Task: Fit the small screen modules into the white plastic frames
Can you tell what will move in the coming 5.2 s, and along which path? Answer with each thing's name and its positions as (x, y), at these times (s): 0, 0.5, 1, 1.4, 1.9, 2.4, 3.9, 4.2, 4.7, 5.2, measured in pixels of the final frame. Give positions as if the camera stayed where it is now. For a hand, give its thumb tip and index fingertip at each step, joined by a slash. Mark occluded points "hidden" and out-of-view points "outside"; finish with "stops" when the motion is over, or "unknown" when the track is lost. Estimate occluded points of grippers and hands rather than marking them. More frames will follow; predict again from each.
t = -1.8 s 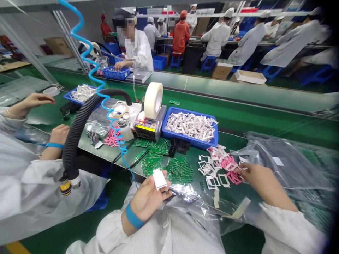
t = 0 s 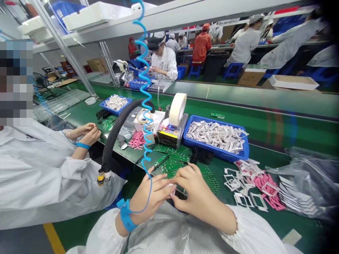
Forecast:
white-framed screen module: (172, 189) (116, 183) (138, 193) (138, 186) (143, 186) (138, 190) (138, 196) (140, 197) (139, 191) (143, 185)
left hand: (168, 197)/(174, 189) (121, 185)/(120, 180) (135, 189)/(140, 186) (136, 184)/(140, 181) (142, 184)/(146, 181) (135, 188)/(140, 185) (136, 194)/(139, 190) (137, 196)/(139, 192) (136, 189)/(141, 186) (138, 182)/(143, 181)
right hand: (174, 192)/(171, 188) (175, 147)/(173, 149) (167, 167)/(165, 159) (175, 154)/(181, 155) (172, 146)/(178, 146) (166, 144)/(166, 146) (180, 137)/(180, 142) (178, 146)/(180, 149) (175, 150)/(177, 152) (169, 158)/(173, 163)

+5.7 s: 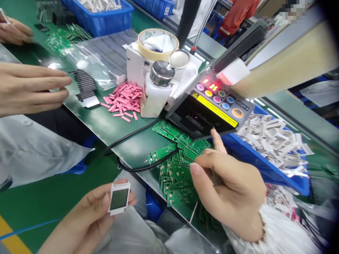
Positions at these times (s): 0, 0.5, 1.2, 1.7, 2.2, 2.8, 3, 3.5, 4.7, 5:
white-framed screen module: (119, 198) (120, 197) (119, 197) (122, 199) (113, 202) (110, 200) (107, 199) (105, 201) (98, 202) (93, 202)
left hand: (108, 190)/(120, 185) (111, 191)/(121, 185) (110, 189)/(122, 184) (116, 193)/(127, 187) (105, 196)/(117, 190) (102, 193)/(113, 187) (101, 194)/(110, 187) (101, 194)/(112, 182) (92, 198)/(101, 188) (89, 196)/(97, 184)
right hand: (191, 163)/(200, 180) (190, 160)/(196, 177) (192, 160)/(192, 176) (189, 146)/(197, 175) (209, 138)/(206, 168) (193, 147)/(202, 177) (206, 142)/(208, 173) (197, 156)/(218, 190) (176, 152)/(181, 163) (169, 145)/(175, 154)

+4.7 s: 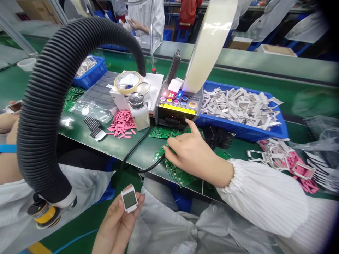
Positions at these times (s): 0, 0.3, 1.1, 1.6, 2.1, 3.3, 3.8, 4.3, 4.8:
white-framed screen module: (130, 199) (126, 200) (127, 198) (126, 198) (125, 200) (128, 207) (128, 207) (134, 203) (136, 204)
left hand: (125, 197)/(128, 189) (123, 197)/(125, 188) (122, 195)/(126, 188) (121, 196)/(125, 188) (120, 196)/(125, 189) (120, 204)/(128, 197) (120, 205)/(128, 195) (127, 200)/(134, 191) (130, 199)/(135, 190)
right hand: (166, 146)/(174, 152) (161, 143)/(169, 147) (186, 133)/(185, 124) (183, 132)/(185, 119) (189, 120)/(190, 129) unknown

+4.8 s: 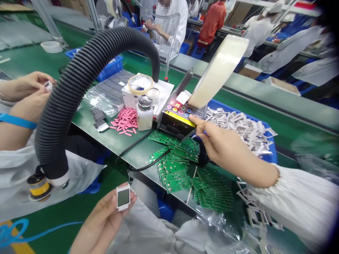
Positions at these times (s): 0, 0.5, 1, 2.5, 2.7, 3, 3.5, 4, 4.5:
white-framed screen module: (123, 198) (120, 217) (138, 243) outside (183, 252) (181, 220) (157, 182) (193, 180) (210, 192)
left hand: (119, 192)/(125, 185) (115, 212)/(123, 201) (134, 239)/(141, 227) outside/(193, 251) (179, 245)/(186, 231) (174, 211)/(182, 208) (150, 178)/(158, 174) (181, 173)/(187, 166) (204, 189)/(202, 175)
right hand: (202, 135)/(196, 137) (206, 126)/(201, 128) unknown

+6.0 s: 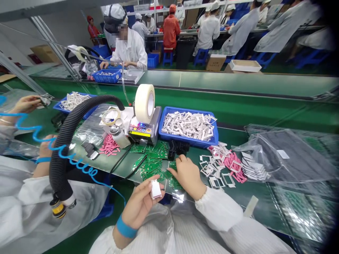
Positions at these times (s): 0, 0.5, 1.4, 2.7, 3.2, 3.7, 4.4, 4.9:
green circuit board: hidden hidden (141, 182) (253, 103) (279, 122) stops
white plastic frame: hidden hidden hidden hidden (226, 159) (186, 176) (120, 198) (72, 212)
left hand: (152, 183)/(158, 176) (157, 182)/(160, 180) (149, 181)/(157, 175) (159, 176)/(158, 174) (165, 182)/(168, 180) (185, 181)/(183, 168) (116, 196)/(120, 189) (74, 208)/(77, 203)
right hand: (170, 166)/(177, 164) (200, 155)/(199, 156) (164, 196)/(154, 194) (230, 114)/(232, 113) (221, 161)/(225, 163) (195, 175)/(194, 180) (188, 152)/(189, 154) (68, 215)/(72, 215)

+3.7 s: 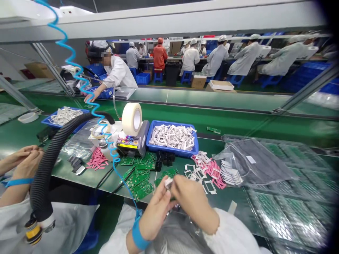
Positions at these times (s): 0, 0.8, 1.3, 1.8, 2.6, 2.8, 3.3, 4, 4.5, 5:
white plastic frame: (169, 183) (105, 214) (49, 237) (71, 235) (147, 229) (147, 229) (147, 232) (147, 233) (151, 222) (151, 227)
small dark screen: hidden hidden hidden (100, 231) (157, 205) (157, 205) (157, 207) (157, 207) (160, 205) (162, 207)
left hand: (166, 188)/(166, 176) (100, 212)/(105, 205) (51, 232)/(56, 226) unknown
right hand: (177, 182)/(177, 187) (171, 161)/(172, 163) (44, 239)/(48, 240) (101, 226)/(98, 219) (161, 194)/(162, 200) (161, 194)/(162, 201) (161, 196)/(162, 204) (162, 197)/(162, 205) (166, 197)/(164, 204) (170, 198)/(168, 203)

